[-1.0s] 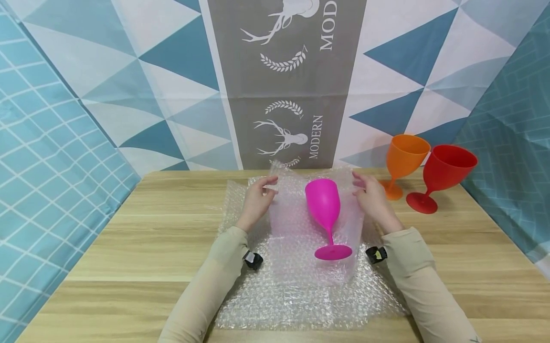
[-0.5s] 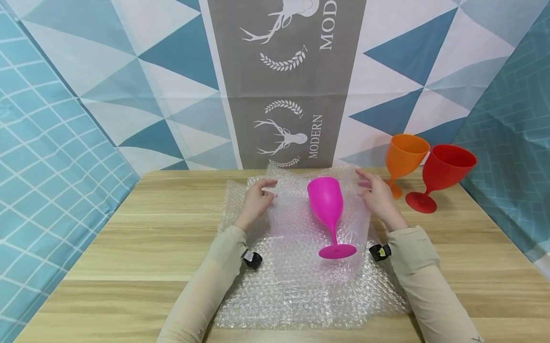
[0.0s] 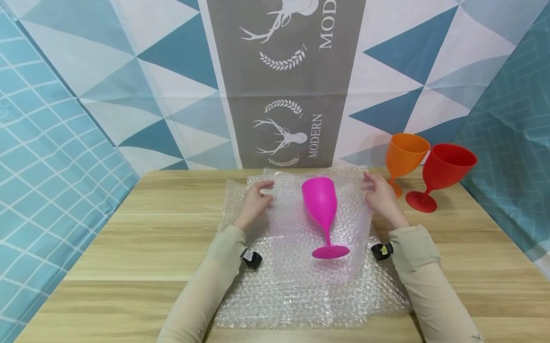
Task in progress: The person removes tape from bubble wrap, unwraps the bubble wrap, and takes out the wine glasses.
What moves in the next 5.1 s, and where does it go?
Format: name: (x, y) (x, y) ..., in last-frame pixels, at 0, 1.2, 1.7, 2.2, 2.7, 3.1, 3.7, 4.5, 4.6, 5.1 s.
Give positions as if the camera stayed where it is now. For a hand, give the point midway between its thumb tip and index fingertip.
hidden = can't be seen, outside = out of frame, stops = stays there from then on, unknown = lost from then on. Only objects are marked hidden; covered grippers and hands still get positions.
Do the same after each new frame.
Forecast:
clear bubble wrap sheet: (317, 227) (321, 231) (329, 232) stops
left hand: (267, 191) (265, 200) (266, 200) (267, 199) (264, 195) (254, 197) (267, 216) stops
right hand: (365, 183) (365, 194) (369, 199) (371, 206) (372, 204) (376, 198) (363, 178) (314, 186) (313, 188) (312, 195)

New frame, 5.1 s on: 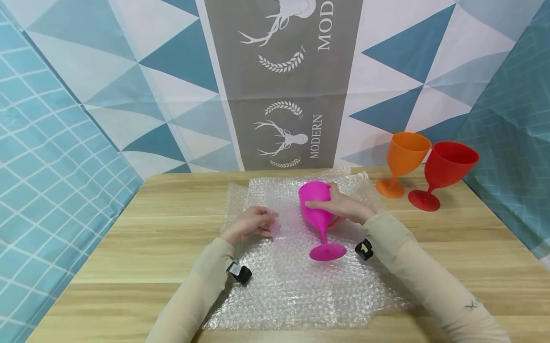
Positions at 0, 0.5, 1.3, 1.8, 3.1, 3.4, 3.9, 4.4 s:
pink plastic wine glass: (319, 214) (328, 207) (362, 182) (386, 173) (423, 176) (424, 181) (429, 183) (431, 182)
right hand: (313, 195) (327, 188) (370, 164) (398, 156) (431, 163) (430, 168) (436, 173) (439, 174)

